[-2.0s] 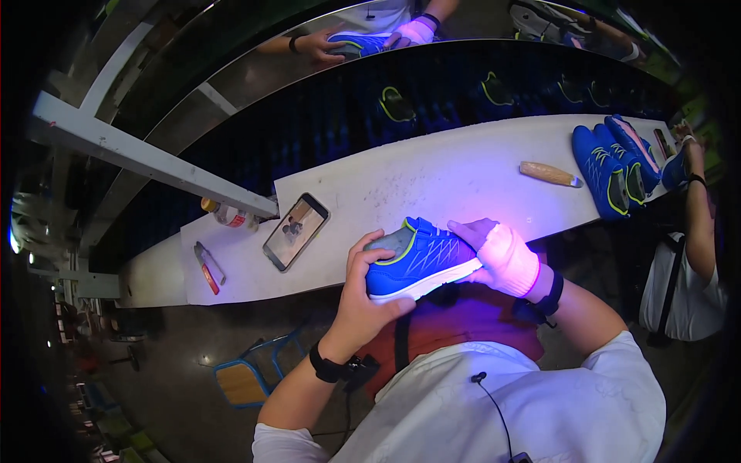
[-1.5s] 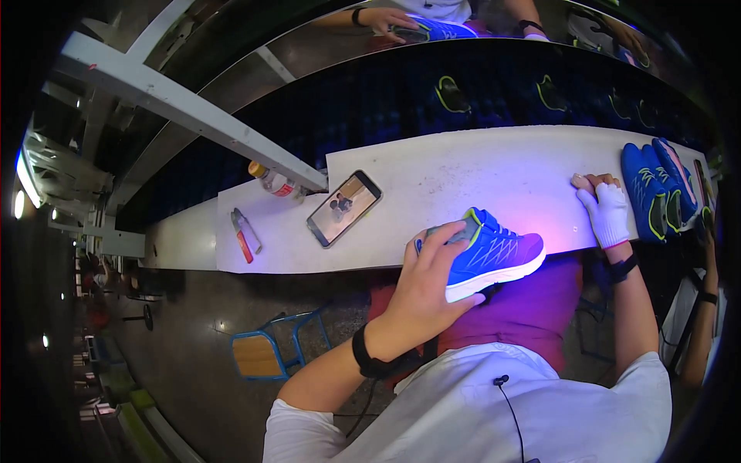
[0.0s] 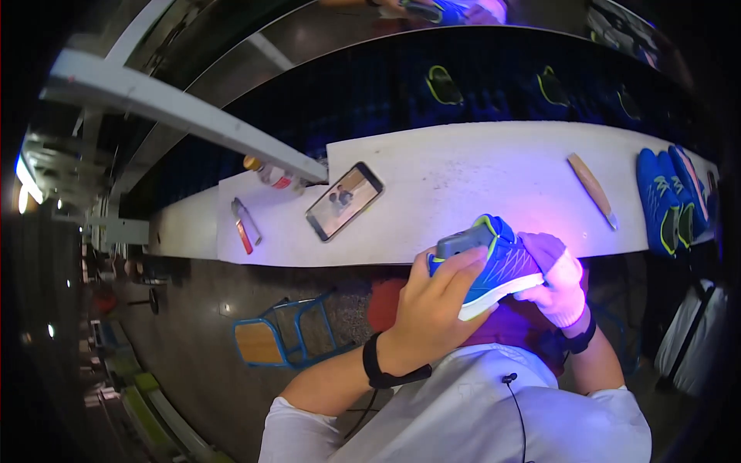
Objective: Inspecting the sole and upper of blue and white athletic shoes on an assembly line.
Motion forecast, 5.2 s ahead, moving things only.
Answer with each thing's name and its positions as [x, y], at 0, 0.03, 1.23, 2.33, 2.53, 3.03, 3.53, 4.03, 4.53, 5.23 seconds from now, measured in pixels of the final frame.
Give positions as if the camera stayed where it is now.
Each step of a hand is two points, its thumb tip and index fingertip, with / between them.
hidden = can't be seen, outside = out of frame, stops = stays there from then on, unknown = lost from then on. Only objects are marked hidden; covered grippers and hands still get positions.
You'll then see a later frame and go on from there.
blue shoe upper on a last: [442, 90] [442, 90] [442, 90] [472, 205] [492, 185] [523, 224] [517, 254] [514, 276] [494, 270] [431, 275]
white and lime shoe sole: hidden hidden outside outside [609, 100] [591, 250] [530, 305] [518, 333] [482, 324] [429, 314]
left hand: [486, 303]/[480, 260] [487, 303]/[479, 261] [421, 251]/[396, 211] [455, 206]/[451, 199] [502, 203]/[487, 178] [539, 256]/[536, 217] [515, 326]/[501, 300] [505, 350]/[479, 323] [472, 328]/[458, 302] [423, 328]/[393, 254]
right hand: [511, 301]/[525, 239] [511, 299]/[526, 239] outside outside [668, 232]/[664, 171] [630, 269]/[620, 247] [529, 317]/[551, 290] [512, 348]/[544, 326] [477, 316]/[497, 293] [449, 294]/[467, 285]

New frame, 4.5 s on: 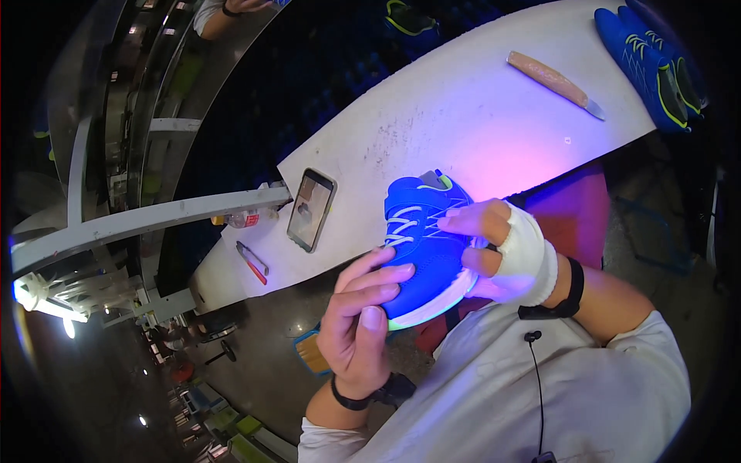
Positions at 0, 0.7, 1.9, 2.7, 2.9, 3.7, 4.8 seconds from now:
blue shoe upper on a last: [423, 243] [373, 256] [381, 251] [459, 189] [548, 157] [348, 251] [618, 253]
white and lime shoe sole: [441, 301] [410, 293] [512, 276] [543, 260] [570, 212] [469, 157] [564, 240]
left hand: [391, 324]/[393, 291] [404, 311]/[354, 248] [510, 265]/[477, 247] [524, 249]/[507, 232] [534, 229]/[531, 208] [474, 237]/[420, 155] [533, 260]/[511, 195]
right hand: [456, 283]/[462, 256] [431, 263]/[442, 250] [497, 334]/[504, 246] [563, 286]/[579, 238] [582, 234]/[574, 183] [439, 213]/[418, 141] [552, 300]/[503, 193]

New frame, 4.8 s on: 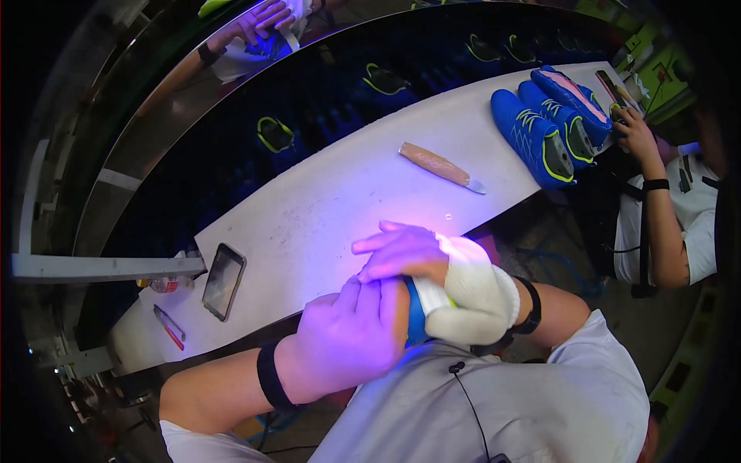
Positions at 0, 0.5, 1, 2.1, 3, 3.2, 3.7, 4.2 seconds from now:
blue shoe upper on a last: [411, 310] [329, 287] hidden hidden hidden hidden hidden hidden
white and lime shoe sole: [433, 301] [359, 304] hidden hidden hidden hidden hidden hidden
blue shoe upper on a last: [273, 138] [273, 138] [273, 138] [249, 154] [323, 218] [337, 244] [332, 282] [337, 308]
white and lime shoe sole: hidden hidden [139, 0] outside [380, 228] [424, 258] [356, 334] [373, 354]
left hand: [414, 319]/[388, 272] [328, 323]/[299, 303] [302, 336]/[242, 304] [268, 144]/[255, 147] [360, 206]/[336, 205] [363, 251]/[332, 219] [366, 325]/[349, 316] [381, 368]/[346, 356]
right hand: [423, 345]/[376, 272] [386, 297]/[357, 248] unknown

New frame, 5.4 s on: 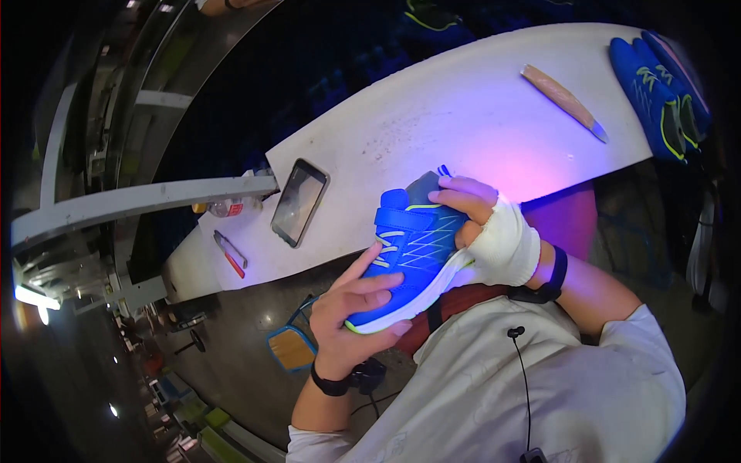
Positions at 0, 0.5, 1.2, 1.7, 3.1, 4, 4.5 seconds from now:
blue shoe upper on a last: [408, 249] [412, 246] [505, 220] [497, 220] [465, 182] [526, 152] [495, 217]
white and lime shoe sole: [419, 300] [426, 280] [529, 280] [526, 297] [522, 163] [552, 133] [508, 280]
left hand: [413, 320]/[389, 299] [422, 289]/[367, 234] [509, 265]/[493, 246] [522, 286]/[499, 278] [505, 228]/[459, 136] [533, 202]/[470, 139] [501, 312]/[489, 209]
right hand: [447, 265]/[460, 237] [436, 260]/[445, 251] [522, 339]/[540, 253] [507, 337]/[527, 272] [480, 232]/[458, 116] [548, 114]/[516, 107] [525, 293]/[533, 187]

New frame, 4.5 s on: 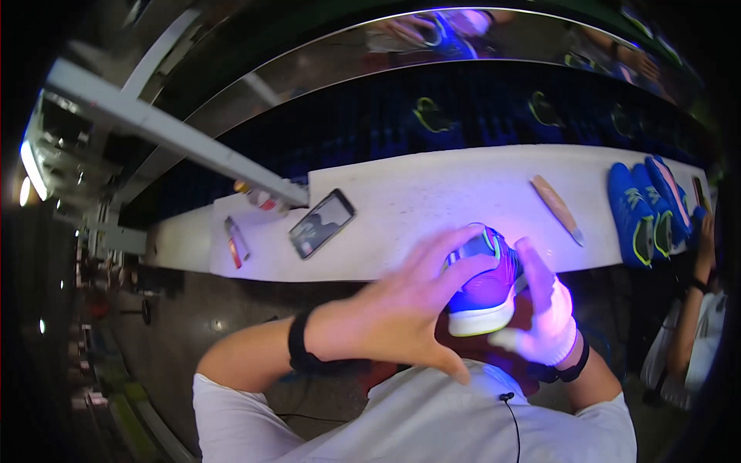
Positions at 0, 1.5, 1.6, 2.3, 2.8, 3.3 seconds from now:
blue shoe upper on a last: [432, 118] [416, 120] [418, 120] [440, 225] [462, 194] [466, 263]
white and lime shoe sole: hidden outside outside outside [549, 248] [483, 305]
left hand: [471, 344]/[482, 263] [433, 124]/[400, 118] [434, 118]/[400, 120] [423, 229]/[418, 212] [482, 203]/[460, 190] [458, 307]/[441, 293]
right hand: [491, 340]/[514, 256] outside outside outside [580, 239]/[584, 228] [486, 316]/[505, 293]

